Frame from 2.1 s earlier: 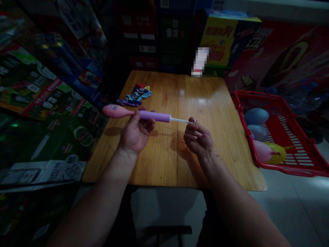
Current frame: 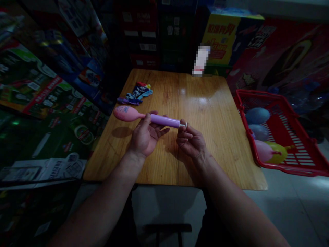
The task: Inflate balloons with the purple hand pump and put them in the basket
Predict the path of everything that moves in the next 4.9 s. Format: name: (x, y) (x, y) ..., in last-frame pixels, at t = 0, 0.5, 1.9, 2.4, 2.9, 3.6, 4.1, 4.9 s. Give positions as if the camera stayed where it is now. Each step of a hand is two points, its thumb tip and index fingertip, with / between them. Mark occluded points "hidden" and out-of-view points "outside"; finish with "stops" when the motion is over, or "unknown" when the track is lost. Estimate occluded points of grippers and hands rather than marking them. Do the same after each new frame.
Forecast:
pink balloon: (126, 113) (127, 113) (127, 117) (129, 115) (130, 118) (116, 113) (127, 114) (127, 115)
purple hand pump: (164, 121) (163, 120) (166, 122) (164, 121) (166, 123) (157, 117) (165, 123) (164, 122)
left hand: (151, 114)/(158, 114) (147, 111)/(154, 113) (148, 114)/(157, 113) (149, 114)/(158, 114) (149, 114)/(158, 114) (140, 111)/(150, 108) (149, 114)/(156, 109) (149, 115)/(157, 115)
right hand: (183, 124)/(183, 122) (186, 123)/(187, 121) (187, 124)/(187, 121) (184, 124)/(185, 122) (185, 125)/(187, 123) (190, 123)/(192, 121) (184, 126)/(185, 124) (182, 126)/(183, 124)

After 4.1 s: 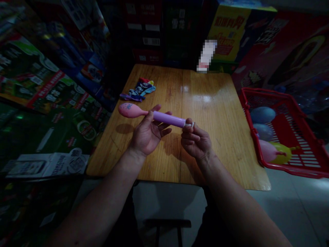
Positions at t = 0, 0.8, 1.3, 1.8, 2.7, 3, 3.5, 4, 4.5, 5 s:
pink balloon: (131, 110) (130, 110) (117, 108) (131, 110) (131, 109) (122, 108) (130, 109) (130, 108) (116, 106) (132, 110)
purple hand pump: (169, 119) (167, 118) (158, 113) (169, 118) (168, 118) (162, 115) (167, 118) (168, 118) (156, 112) (168, 120)
left hand: (152, 110)/(160, 105) (153, 111)/(160, 112) (146, 107)/(152, 107) (154, 110)/(159, 111) (153, 109)/(159, 109) (146, 107)/(155, 106) (150, 108)/(156, 109) (155, 110)/(160, 107) (143, 106)/(149, 105) (154, 111)/(159, 111)
right hand: (188, 124)/(189, 121) (186, 123)/(188, 121) (197, 121)/(198, 118) (190, 123)/(188, 120) (191, 123)/(189, 121) (193, 122)/(195, 120) (189, 123)/(191, 120) (187, 125)/(188, 123) (195, 122)/(198, 119) (187, 124)/(189, 121)

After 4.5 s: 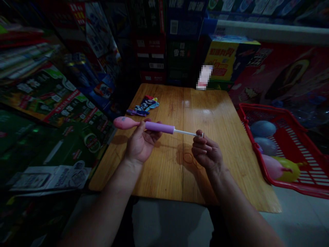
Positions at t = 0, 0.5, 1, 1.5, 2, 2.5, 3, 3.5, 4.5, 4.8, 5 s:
pink balloon: (124, 123) (138, 126) (137, 127) (135, 130) (127, 125) (122, 126) (125, 126) (131, 125) (135, 128) (130, 130) (134, 126)
purple hand pump: (159, 128) (171, 135) (171, 135) (171, 137) (165, 131) (159, 128) (160, 130) (166, 133) (170, 136) stops
left hand: (148, 122)/(153, 121) (158, 127)/(162, 127) (159, 130)/(163, 129) (154, 128)/(159, 127) (151, 126)/(156, 125) (149, 125)/(155, 125) (149, 125)/(154, 125) (151, 125)/(156, 126) (156, 129)/(161, 129) (151, 128)/(157, 128) (156, 130)/(161, 130)
right hand: (195, 137)/(198, 134) (188, 138)/(190, 136) (189, 138)/(191, 137) (191, 139)/(193, 137) (195, 137)/(197, 135) (197, 137)/(199, 134) (196, 137)/(198, 135) (194, 137)/(196, 136) (189, 138)/(191, 138) (193, 137)/(194, 137) (187, 140)/(187, 139)

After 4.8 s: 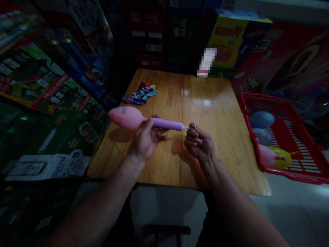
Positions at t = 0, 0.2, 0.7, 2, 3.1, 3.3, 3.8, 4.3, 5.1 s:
pink balloon: (126, 117) (131, 113) (133, 115) (131, 116) (131, 113) (115, 112) (127, 113) (126, 114) (122, 113)
purple hand pump: (167, 124) (168, 124) (168, 125) (169, 125) (168, 124) (156, 118) (164, 123) stops
left hand: (149, 115)/(155, 116) (155, 118)/(160, 118) (155, 118)/(160, 118) (152, 116)/(158, 117) (153, 116)/(159, 117) (143, 112)/(150, 114) (147, 113)/(153, 115) stops
right hand: (193, 126)/(195, 126) (186, 129)/(187, 128) (187, 128)/(188, 127) (188, 128)/(190, 127) (188, 128)/(189, 128) (195, 126)/(197, 125) (192, 127)/(194, 126) (192, 128)/(193, 127) (195, 127)/(197, 126)

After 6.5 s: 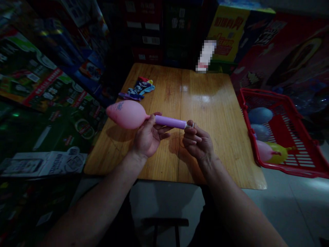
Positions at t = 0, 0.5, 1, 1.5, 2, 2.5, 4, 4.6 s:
pink balloon: (127, 114) (122, 109) (108, 108) (113, 104) (124, 113) (124, 107) (116, 104) (120, 104)
purple hand pump: (170, 122) (166, 121) (155, 115) (159, 117) (168, 123) (166, 122) (161, 119) (166, 122)
left hand: (152, 112)/(159, 113) (148, 111)/(155, 112) (142, 109)/(150, 110) (143, 110)/(151, 111) (151, 113)/(157, 113) (149, 113)/(156, 114) (144, 111)/(152, 111) (148, 111)/(155, 113)

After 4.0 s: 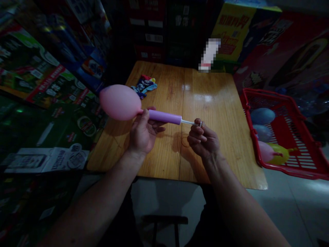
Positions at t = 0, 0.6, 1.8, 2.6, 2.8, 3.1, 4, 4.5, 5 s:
pink balloon: (120, 102) (125, 102) (126, 104) (129, 101) (110, 97) (118, 104) (138, 103) (142, 107) (141, 108)
purple hand pump: (165, 117) (169, 121) (167, 122) (168, 123) (171, 122) (191, 111) (197, 116) (179, 116) (179, 116)
thin rubber band: (186, 142) (186, 142) (186, 142) (186, 142) (186, 142) (186, 142) (186, 142) (186, 142) (188, 130)
left hand: (148, 109)/(155, 110) (152, 110)/(158, 112) (151, 111)/(157, 112) (156, 113)/(162, 115) (137, 106)/(143, 108) (139, 108)/(142, 109) (158, 116)/(161, 122) (161, 118)/(162, 124) (158, 120)/(162, 125)
right hand: (196, 122)/(198, 123) (190, 123)/(192, 124) (189, 125)/(189, 126) (183, 126)/(181, 128) (185, 125)/(185, 129) (200, 117)/(199, 118) (206, 122)/(209, 121) (197, 124)/(197, 124) (193, 125)/(192, 126)

